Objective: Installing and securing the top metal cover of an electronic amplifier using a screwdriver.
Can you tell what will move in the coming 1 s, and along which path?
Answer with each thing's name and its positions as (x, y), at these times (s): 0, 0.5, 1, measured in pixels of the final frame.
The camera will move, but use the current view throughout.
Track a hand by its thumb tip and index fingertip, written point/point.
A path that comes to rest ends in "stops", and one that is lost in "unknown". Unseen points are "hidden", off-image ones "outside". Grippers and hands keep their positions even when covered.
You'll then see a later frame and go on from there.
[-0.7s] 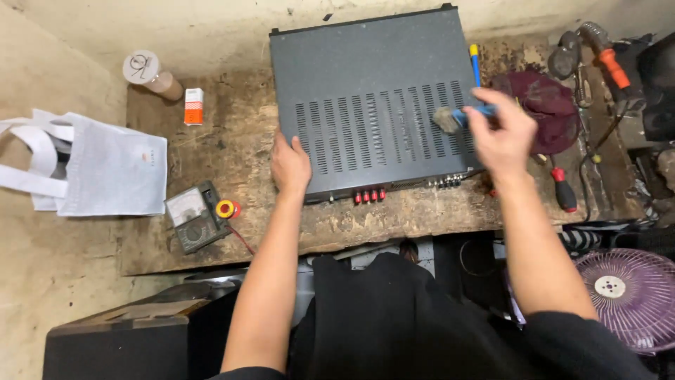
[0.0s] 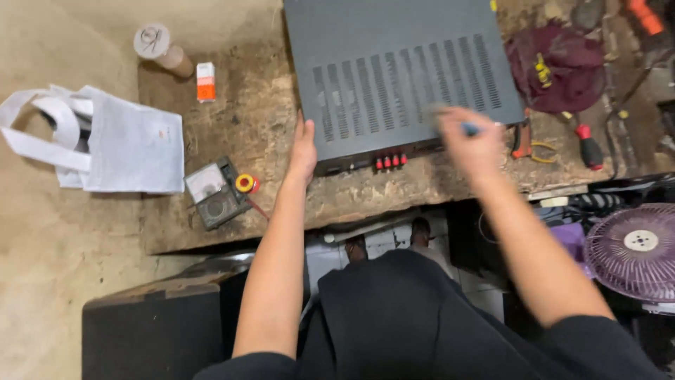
small blue-handled paintbrush: (458, 123) (409, 206) (567, 142)
left hand: (310, 117)/(303, 110) (317, 127)/(311, 119) (313, 149)/(313, 143)
right hand: (447, 119)/(446, 117) (399, 192)/(400, 187) (593, 133)/(562, 125)

